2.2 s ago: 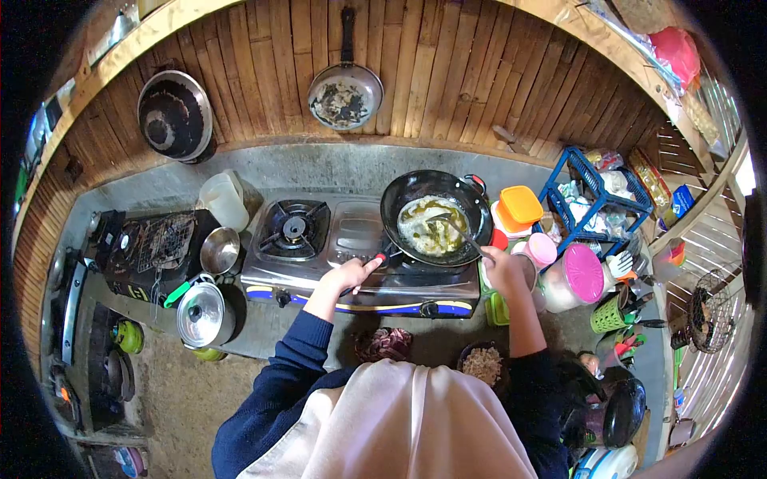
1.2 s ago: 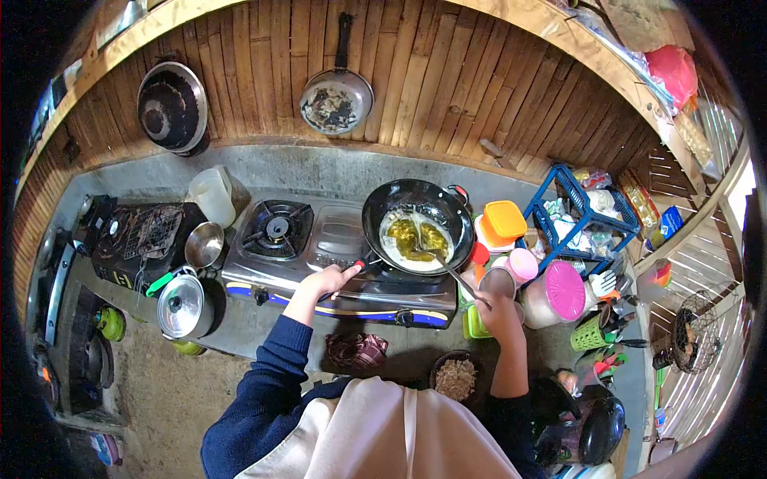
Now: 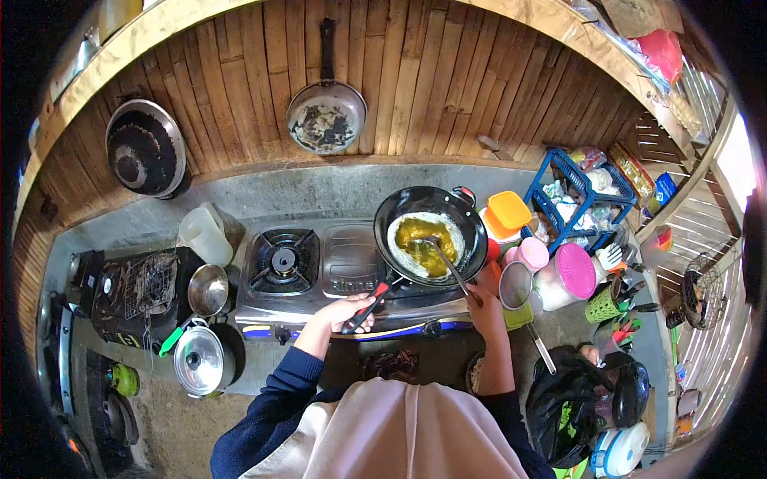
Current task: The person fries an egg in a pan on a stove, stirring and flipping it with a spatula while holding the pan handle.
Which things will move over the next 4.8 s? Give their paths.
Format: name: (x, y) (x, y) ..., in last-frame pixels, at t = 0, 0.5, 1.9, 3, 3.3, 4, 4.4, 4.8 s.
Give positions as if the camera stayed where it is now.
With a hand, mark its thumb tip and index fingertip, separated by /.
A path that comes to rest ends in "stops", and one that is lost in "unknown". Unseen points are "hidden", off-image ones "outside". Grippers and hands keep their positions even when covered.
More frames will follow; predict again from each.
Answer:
long metal spatula: (451, 266) (455, 248) (496, 298) (458, 268) (486, 285) (477, 281) (457, 258) (462, 262)
left hand: (373, 298)/(378, 304) (368, 296)/(370, 303) (374, 298)/(366, 318) stops
right hand: (469, 299)/(471, 288) (468, 274)/(469, 263) (519, 320)/(518, 309) (476, 301)/(476, 286) (508, 315)/(506, 303) (501, 308)/(501, 296) (480, 287)/(480, 276) (483, 288)/(483, 277)

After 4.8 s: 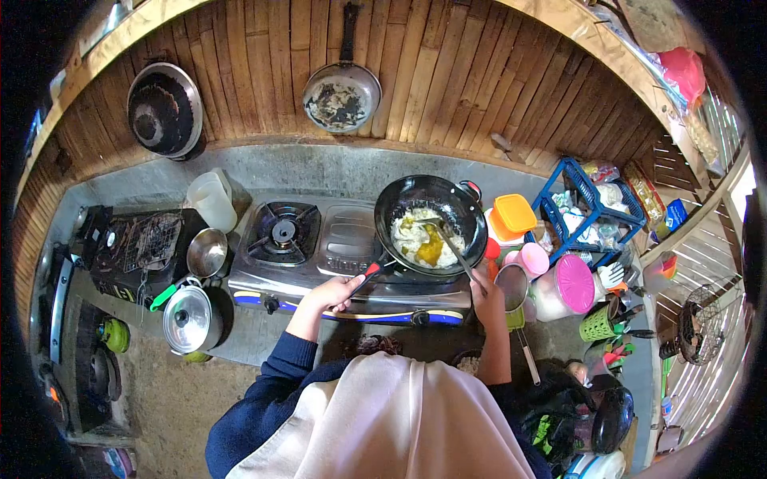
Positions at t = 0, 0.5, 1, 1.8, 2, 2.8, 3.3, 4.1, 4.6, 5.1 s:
long metal spatula: (457, 253) (487, 295) (485, 286) (451, 243) (453, 250) (483, 291) (468, 275) (456, 244) (481, 278) (490, 291)
right hand: (475, 282)/(476, 272) (510, 320)/(511, 309) (506, 310)/(509, 300) (466, 278)/(468, 264) (470, 285)/(471, 271) (512, 321)/(512, 313) (491, 309)/(491, 298) (469, 273)/(472, 261) (499, 301)/(498, 292) (513, 314)/(513, 305)

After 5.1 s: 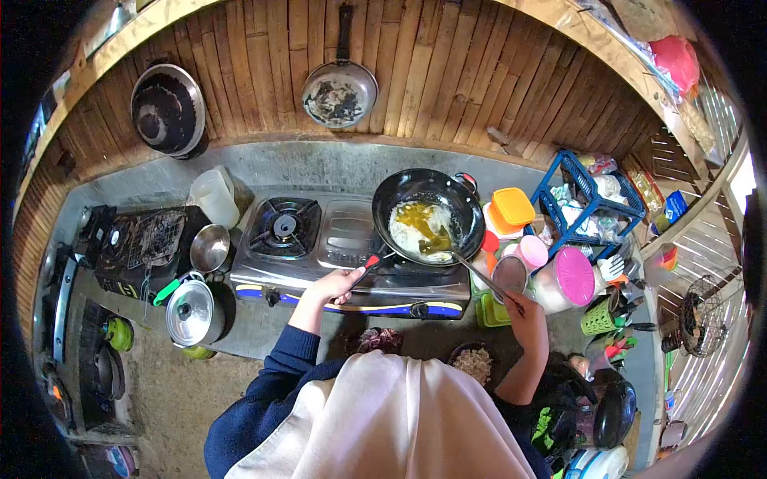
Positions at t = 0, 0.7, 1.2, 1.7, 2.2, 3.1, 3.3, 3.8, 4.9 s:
long metal spatula: (485, 279) (443, 244) (450, 238) (471, 271) (488, 286) (445, 240) (448, 233) (473, 264) (459, 255)
right hand: (509, 301)/(509, 293) (459, 273)/(463, 261) (462, 269)/(466, 258) (495, 297)/(496, 291) (512, 307)/(513, 303) (465, 266)/(466, 257) (464, 257)/(466, 249) (489, 287)/(491, 280) (479, 285)/(482, 272)

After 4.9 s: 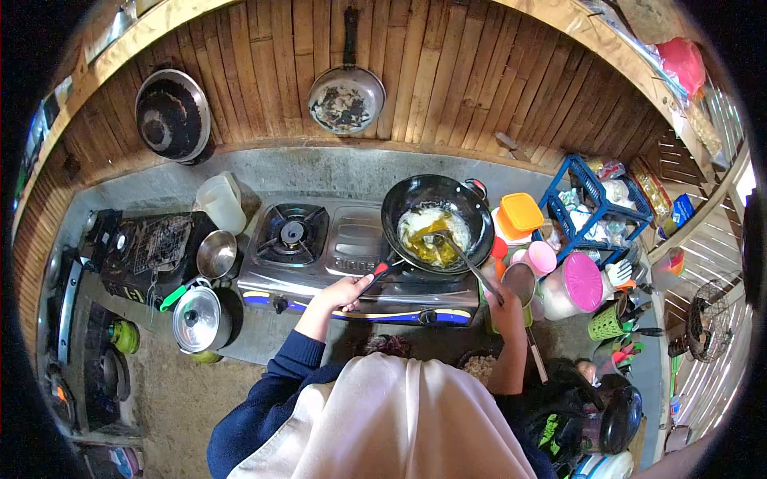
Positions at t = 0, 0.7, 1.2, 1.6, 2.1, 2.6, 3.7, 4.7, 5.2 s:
long metal spatula: (469, 263) (464, 247) (479, 274) (494, 290) (482, 280) (467, 258) (487, 293) (460, 260) (468, 257)
right hand: (488, 293)/(491, 281) (477, 278)/(481, 267) (496, 307)/(498, 292) (516, 316)/(517, 303) (504, 312)/(506, 298) (484, 285)/(486, 272) (508, 325)/(509, 309) (477, 292)/(479, 279) (485, 294)/(487, 280)

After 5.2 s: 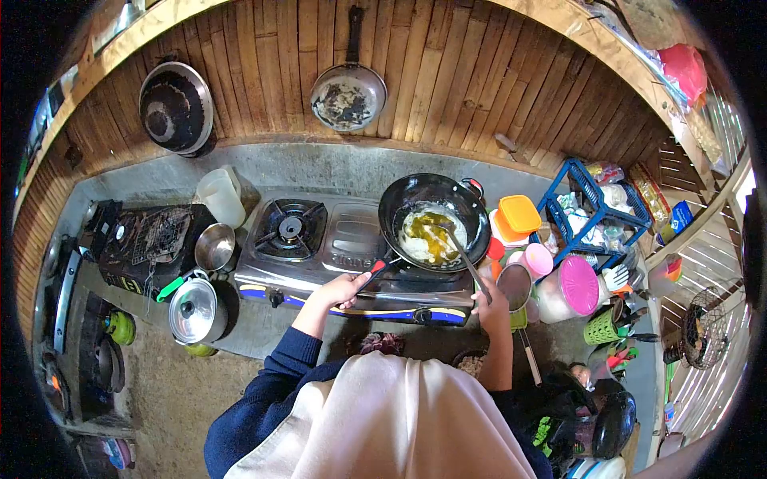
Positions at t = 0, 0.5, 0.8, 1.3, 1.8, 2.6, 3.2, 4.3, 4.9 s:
long metal spatula: (464, 256) (481, 293) (485, 296) (463, 273) (464, 256) (490, 289) (465, 254) (487, 282) (474, 269)
right hand: (480, 293)/(482, 279) (498, 326)/(500, 310) (505, 326)/(505, 311) (482, 306)/(481, 288) (473, 293)/(475, 277) (510, 311)/(510, 304) (477, 281)/(478, 271) (506, 300)/(504, 294) (490, 293)/(489, 285)

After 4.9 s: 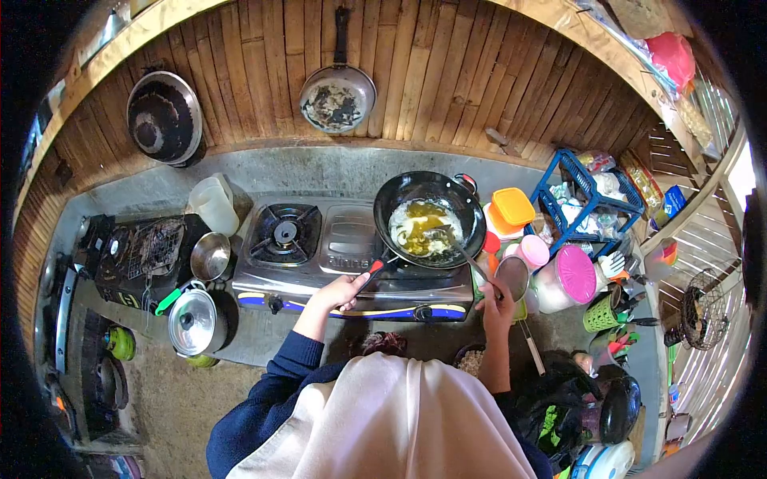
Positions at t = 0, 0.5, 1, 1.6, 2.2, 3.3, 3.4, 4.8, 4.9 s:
long metal spatula: (472, 263) (451, 242) (463, 263) (491, 284) (498, 282) (466, 247) (465, 244) (473, 269) (474, 263)
right hand: (489, 286)/(488, 279) (459, 271)/(462, 260) (482, 291)/(482, 283) (520, 301)/(516, 298) (528, 302)/(523, 301) (479, 268)/(479, 259) (479, 265)/(478, 256) (498, 294)/(494, 288) (499, 290)/(495, 284)

